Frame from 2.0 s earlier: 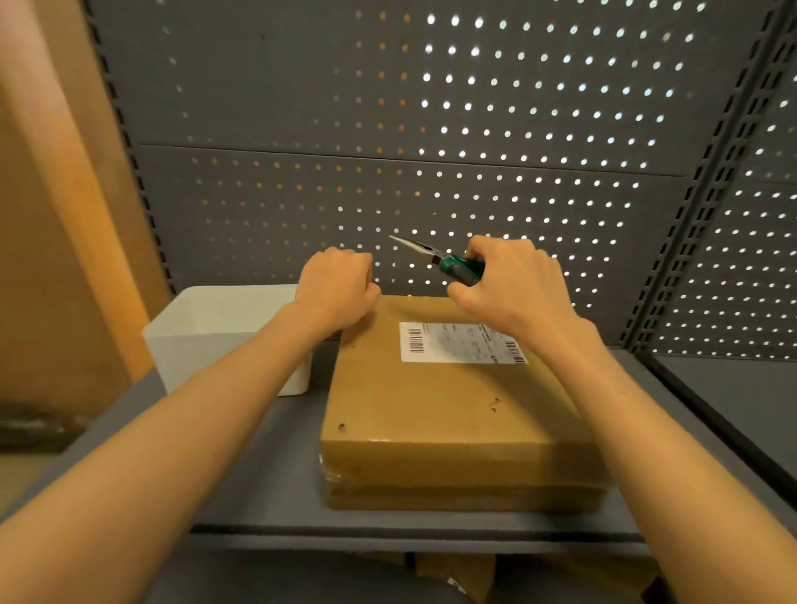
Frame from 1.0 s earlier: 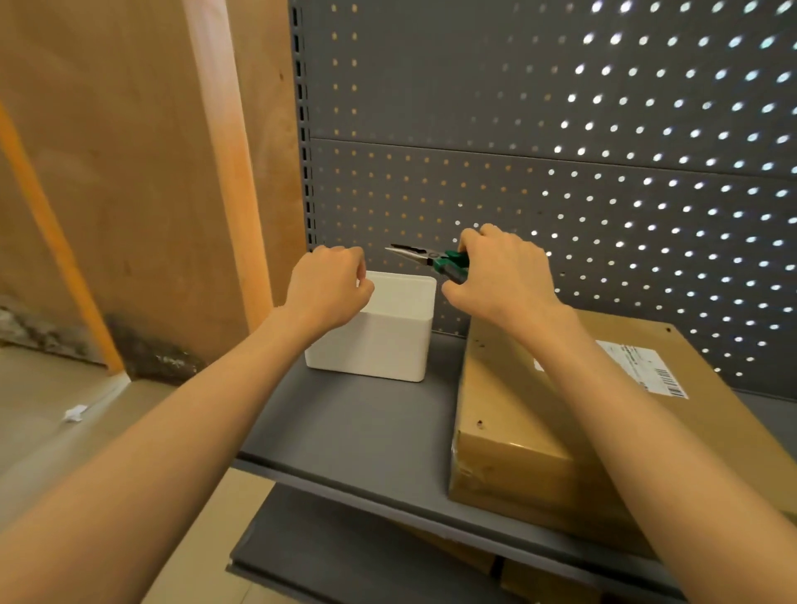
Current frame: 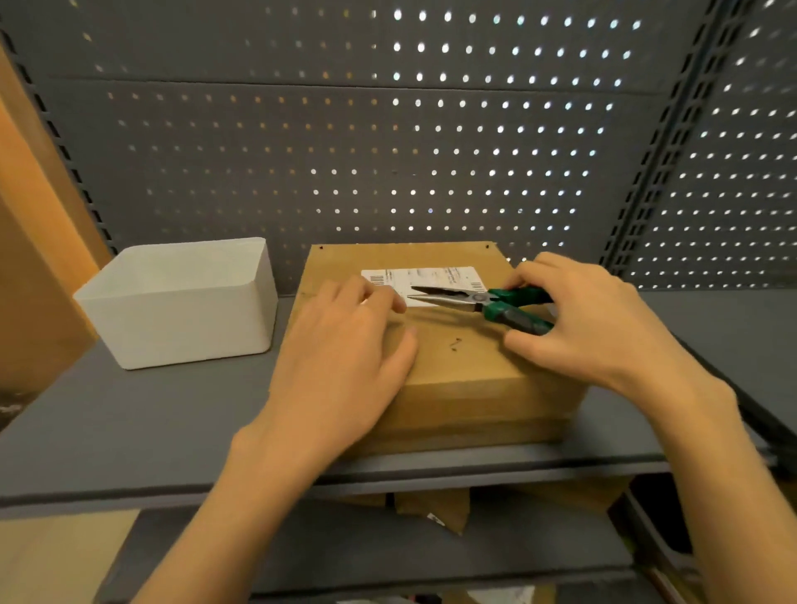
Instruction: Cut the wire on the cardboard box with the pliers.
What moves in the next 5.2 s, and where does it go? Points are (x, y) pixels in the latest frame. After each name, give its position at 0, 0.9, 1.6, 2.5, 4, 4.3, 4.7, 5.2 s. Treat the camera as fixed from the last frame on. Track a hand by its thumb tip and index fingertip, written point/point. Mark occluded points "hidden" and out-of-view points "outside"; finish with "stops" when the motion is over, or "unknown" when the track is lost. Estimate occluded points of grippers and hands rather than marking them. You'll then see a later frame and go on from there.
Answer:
green-handled pliers: (488, 301) (539, 323) (521, 311) (487, 301) (478, 291) (474, 290) (463, 288) (344, 249)
left hand: (419, 313)/(412, 288) (477, 347)/(426, 320) (474, 349)/(419, 326) (466, 348)/(420, 330) (466, 347)/(428, 331) (469, 346)/(449, 338) (481, 356)/(463, 349) (209, 318)/(207, 317)
right hand: (498, 330)/(495, 293) (563, 347)/(531, 306) (554, 324)/(508, 294) (510, 296)/(469, 289) (502, 288)/(471, 280) (501, 286)/(474, 279) (490, 288)/(460, 280) (379, 250)/(365, 249)

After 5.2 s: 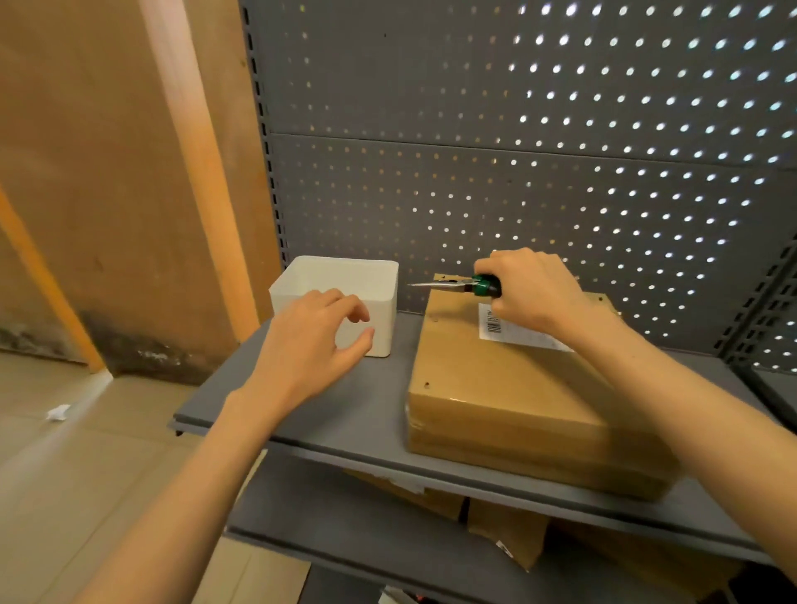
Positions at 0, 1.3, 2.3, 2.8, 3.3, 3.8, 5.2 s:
green-handled pliers: (471, 285) (516, 300) (490, 320) (487, 314) (489, 312) (490, 310) (416, 278)
left hand: (373, 326)/(364, 324) (417, 321)/(414, 320) (425, 318)/(434, 315) (426, 320)/(428, 314) (426, 320)/(427, 315) (424, 321)/(426, 315) (423, 321)/(422, 326)
right hand: (501, 290)/(489, 288) (530, 309)/(529, 290) (510, 321)/(499, 302) (507, 315)/(488, 299) (515, 311)/(497, 302) (516, 312)/(499, 301) (438, 281)/(428, 268)

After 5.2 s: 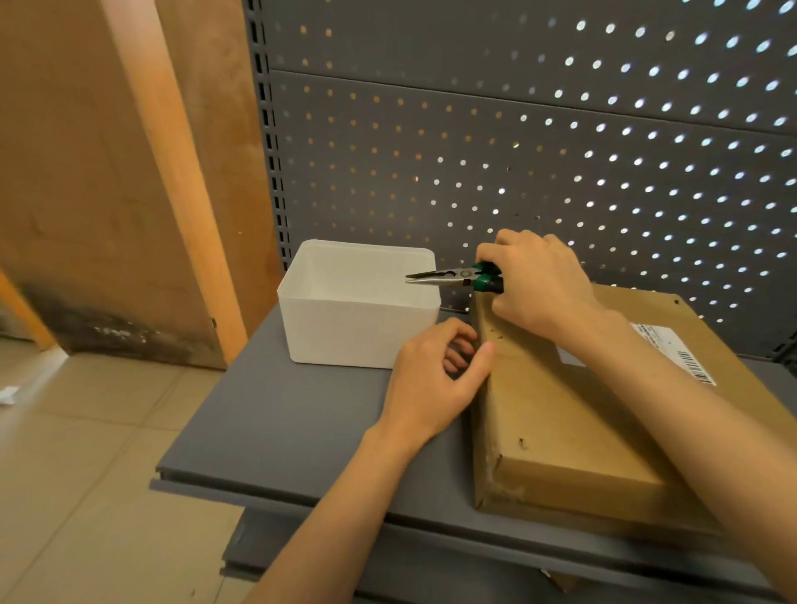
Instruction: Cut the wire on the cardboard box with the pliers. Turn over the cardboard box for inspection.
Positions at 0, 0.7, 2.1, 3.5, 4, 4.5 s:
green-handled pliers: (468, 276) (525, 274) (775, 388) outside stops
flat cardboard box with white label: (623, 417) (623, 417) (623, 417) (630, 417) (696, 381) (727, 356)
left hand: (491, 340)/(479, 340) (491, 340)/(480, 342) (487, 344)/(490, 345) (524, 368)/(522, 381) (567, 388)/(537, 335) (544, 441)/(501, 307)
right hand: (495, 281)/(480, 263) (535, 285)/(522, 256) (705, 377)/(747, 373) (733, 400)/(705, 401) outside outside

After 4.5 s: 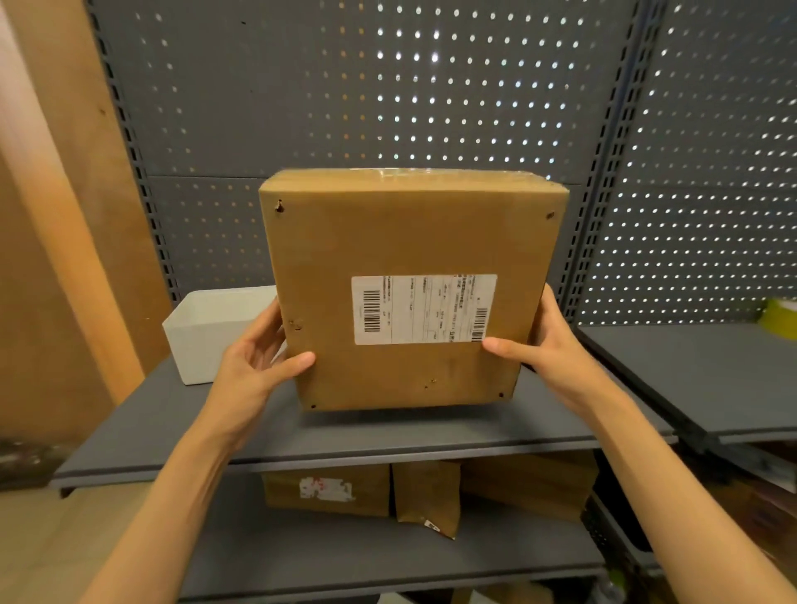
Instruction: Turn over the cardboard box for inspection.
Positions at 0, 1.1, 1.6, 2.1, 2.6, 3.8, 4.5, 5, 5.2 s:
flat cardboard box with white label: (411, 290) (407, 274) (432, 294) (413, 313) (435, 334) (321, 295) (410, 268) (415, 343) (410, 348)
left hand: (320, 354)/(298, 291) (315, 363)/(297, 304) (326, 332)/(294, 265) (293, 326)/(305, 312) (290, 296)/(305, 271) (249, 336)/(269, 310) (276, 281)/(303, 282) (285, 311)/(323, 307) (290, 324)/(323, 332)
right hand: (483, 343)/(504, 271) (484, 342)/(523, 254) (487, 351)/(515, 283) (509, 274)/(495, 261) (539, 292)/(516, 323) (475, 280)/(473, 255) (537, 262)/(496, 286) (530, 285)/(492, 306) (512, 313)/(500, 336)

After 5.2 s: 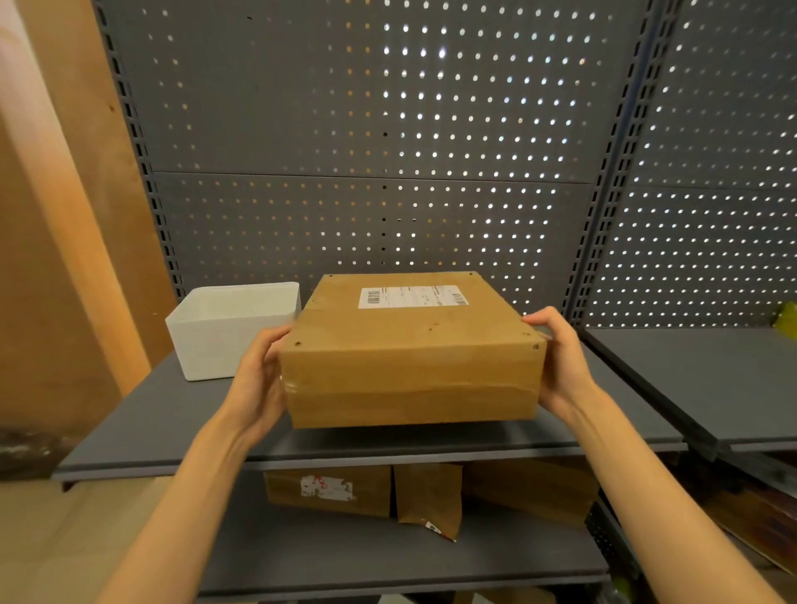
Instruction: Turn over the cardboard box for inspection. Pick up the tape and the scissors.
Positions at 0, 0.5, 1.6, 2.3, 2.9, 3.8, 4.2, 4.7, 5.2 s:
flat cardboard box with white label: (412, 349) (404, 350) (393, 355) stops
left hand: (292, 322)/(324, 331) (320, 327)/(332, 329) (341, 316)/(335, 289) (706, 335)/(692, 317) outside outside outside outside outside
right hand: (517, 314)/(504, 337) (477, 322)/(464, 328) (491, 322)/(503, 313) outside outside outside outside outside outside

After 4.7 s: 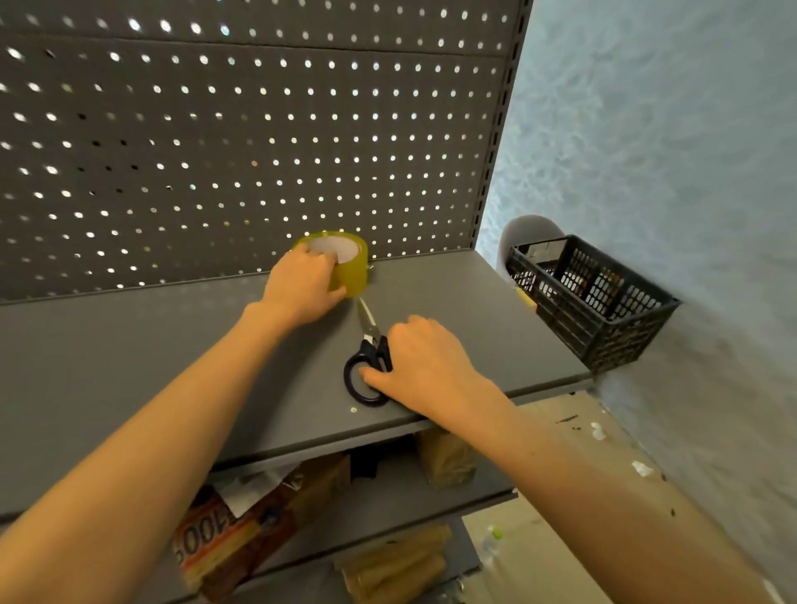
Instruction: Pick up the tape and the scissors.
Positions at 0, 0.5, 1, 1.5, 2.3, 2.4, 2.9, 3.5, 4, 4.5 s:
yellow tape roll: (333, 262) (320, 252) (201, 213) outside hidden hidden hidden outside outside hidden
black-handled scissors: (371, 352) (390, 328) (323, 296) (151, 313) outside hidden outside outside outside outside
left hand: (343, 283)/(326, 265) (338, 265)/(325, 251) (239, 227)/(217, 222) outside unknown
right hand: (358, 359)/(390, 347) (391, 335)/(417, 344) (334, 301)/(361, 320) (166, 313)/(201, 325) outside outside outside outside outside outside

